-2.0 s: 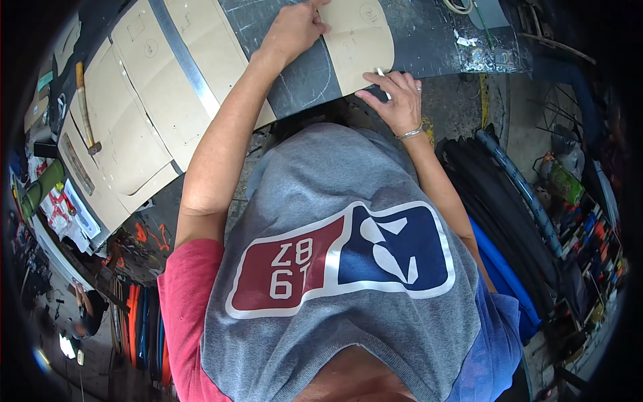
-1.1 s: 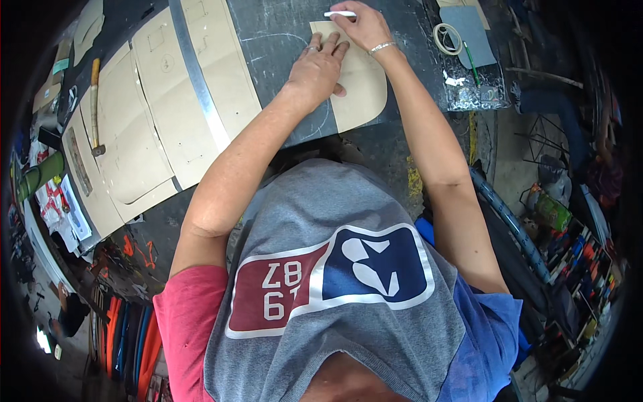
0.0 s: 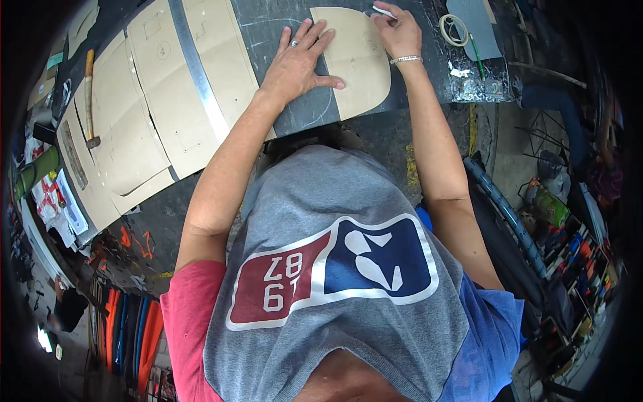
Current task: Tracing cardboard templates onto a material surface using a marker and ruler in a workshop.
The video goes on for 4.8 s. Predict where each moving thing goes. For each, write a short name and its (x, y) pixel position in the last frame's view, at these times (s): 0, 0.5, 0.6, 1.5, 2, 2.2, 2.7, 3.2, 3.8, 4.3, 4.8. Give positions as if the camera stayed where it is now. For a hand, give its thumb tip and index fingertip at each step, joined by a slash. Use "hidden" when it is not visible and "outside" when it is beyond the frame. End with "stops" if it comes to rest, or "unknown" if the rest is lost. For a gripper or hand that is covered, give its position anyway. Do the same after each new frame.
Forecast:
D-shaped cardboard template: (357, 61) (357, 61) (357, 61) (357, 61) (357, 61) (357, 61) (351, 69) (266, 42) outside outside outside
white marker: (384, 12) (329, 2) (328, 2) (395, 38) (400, 97) (385, 117) (416, 91) outside outside outside outside
right hand: (382, 18)/(382, 7) (328, 2)/outside (327, 6)/(327, 3) (391, 37)/(399, 34) (397, 95)/(404, 94) (383, 114)/(389, 113) (420, 99)/(412, 97) outside outside outside outside

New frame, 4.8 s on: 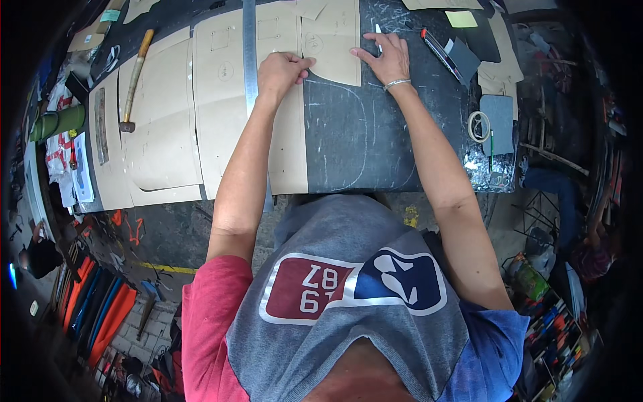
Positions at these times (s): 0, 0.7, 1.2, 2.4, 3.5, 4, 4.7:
white marker: (379, 38) (382, 39) (381, 37) (381, 39) (379, 37) (362, 19) (392, 30)
left hand: (316, 62)/(308, 71) (320, 63)/(309, 73) (320, 64)/(308, 73) (320, 67)/(306, 74) (329, 60)/(332, 40) (341, 58)/(330, 10) (345, 58)/(343, 19)
right hand: (356, 53)/(370, 36) (358, 53)/(372, 36) (357, 53)/(371, 36) (356, 55)/(370, 36) (355, 56)/(369, 35) (365, 21)/(365, 14) (391, 32)/(396, 27)

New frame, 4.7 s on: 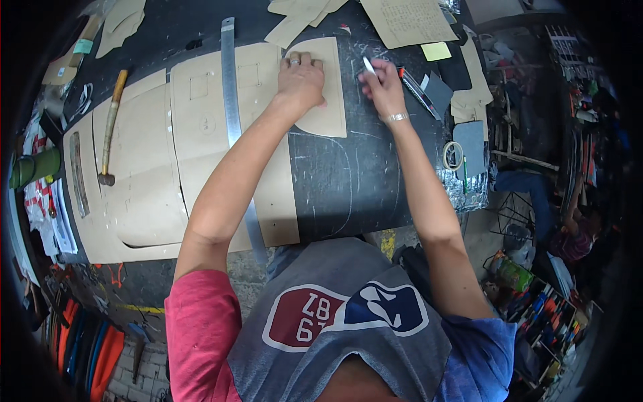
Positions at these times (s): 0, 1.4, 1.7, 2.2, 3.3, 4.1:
D-shaped cardboard template: (320, 86) (346, 126) stops
white marker: (370, 68) (402, 194) (413, 179) (424, 210) (430, 229) (423, 221)
long cardboard strip template: (295, 21) (355, 50) (385, 128) (404, 148) (419, 163) (425, 165)
left hand: (323, 101)/(321, 58) (339, 106)/(348, 105) (392, 166)/(389, 164) (400, 167)/(390, 167) (418, 162)/(410, 159) (424, 163)/(415, 159)
right hand: (369, 71)/(373, 64) (399, 196)/(390, 196) (396, 188)/(402, 179) (430, 215)/(429, 204) (427, 224)/(425, 222) (422, 208)/(411, 216)

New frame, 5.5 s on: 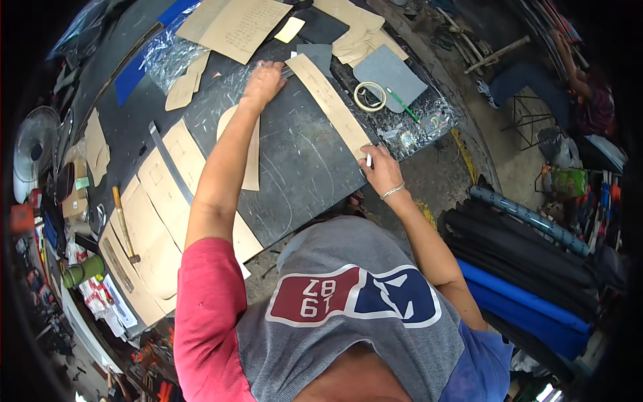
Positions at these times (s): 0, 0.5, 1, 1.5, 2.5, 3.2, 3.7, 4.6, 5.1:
D-shaped cardboard template: (242, 147) (242, 147) (240, 138) (246, 146) (234, 128) (228, 117) (227, 122) stops
white marker: (369, 159) (369, 159) (373, 160) (309, 180) (280, 118) (273, 103) (270, 108) (275, 108) (276, 108)
long cardboard strip template: (329, 103) (335, 110) stops
utility knife with orange end: (284, 72) (321, 66) (327, 88) stops
left hand: (286, 79)/(283, 68) (308, 78)/(308, 61) (272, 143)/(263, 131) (182, 194)/(178, 188) (192, 179)/(181, 170) stops
right hand: (366, 162)/(368, 150) (366, 163)/(368, 151) (364, 165)/(368, 150) (308, 186)/(304, 177) (275, 131)/(279, 125) (264, 117)/(275, 111) (265, 122)/(275, 116) (268, 125)/(279, 116) (270, 123)/(281, 115)

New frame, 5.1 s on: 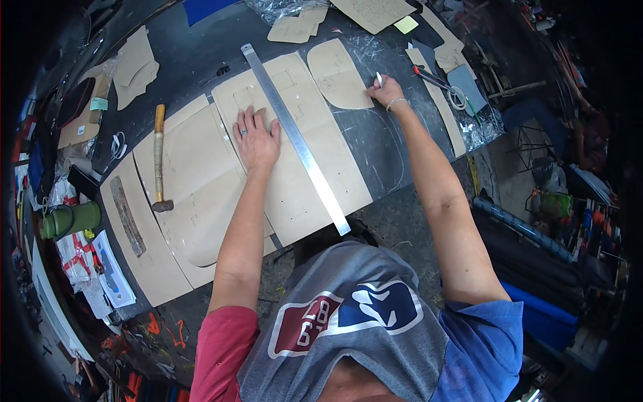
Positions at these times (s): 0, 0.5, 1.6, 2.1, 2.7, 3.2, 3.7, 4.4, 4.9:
white marker: (380, 80) (380, 83) (405, 116) (472, 108) (469, 114) (473, 119) stops
large cardboard sheet with handwriting: (374, 11) (374, 11) (374, 11) (374, 11) (374, 11) outside outside outside outside
left hand: (279, 122)/(265, 109) (280, 123)/(264, 111) (274, 119)/(261, 106) (258, 114)/(242, 104) (387, 45)/(383, 19) (381, 22)/(382, 6) (390, 17)/(392, 4) (429, 40)/(421, 20) (360, 22)/(353, 11)
right hand: (369, 91)/(381, 88) (371, 93)/(380, 89) (409, 118)/(411, 110) (468, 109)/(473, 112) (464, 113)/(472, 114) (467, 118)/(476, 116) (466, 119)/(474, 121) (469, 118)/(479, 115) (467, 117)/(477, 115)

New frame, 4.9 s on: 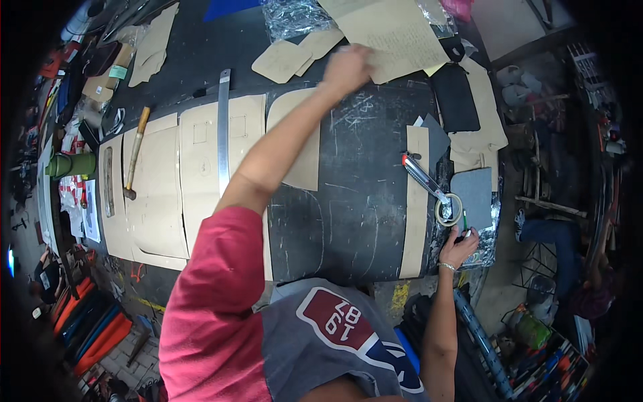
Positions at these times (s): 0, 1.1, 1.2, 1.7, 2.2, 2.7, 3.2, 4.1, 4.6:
small rectangular cardboard template: (309, 50) (314, 42) (313, 43) (300, 49) (368, 38) (413, 87) (402, 76) (383, 88) (384, 86)
left hand: (376, 67)/(374, 51) (317, 53)/(314, 36) (316, 53)/(312, 36) (313, 41)/(304, 37) (354, 18)/(341, 2) (410, 77)/(404, 56) (397, 64)/(387, 46) (381, 89)/(377, 66) (379, 85)/(377, 64)

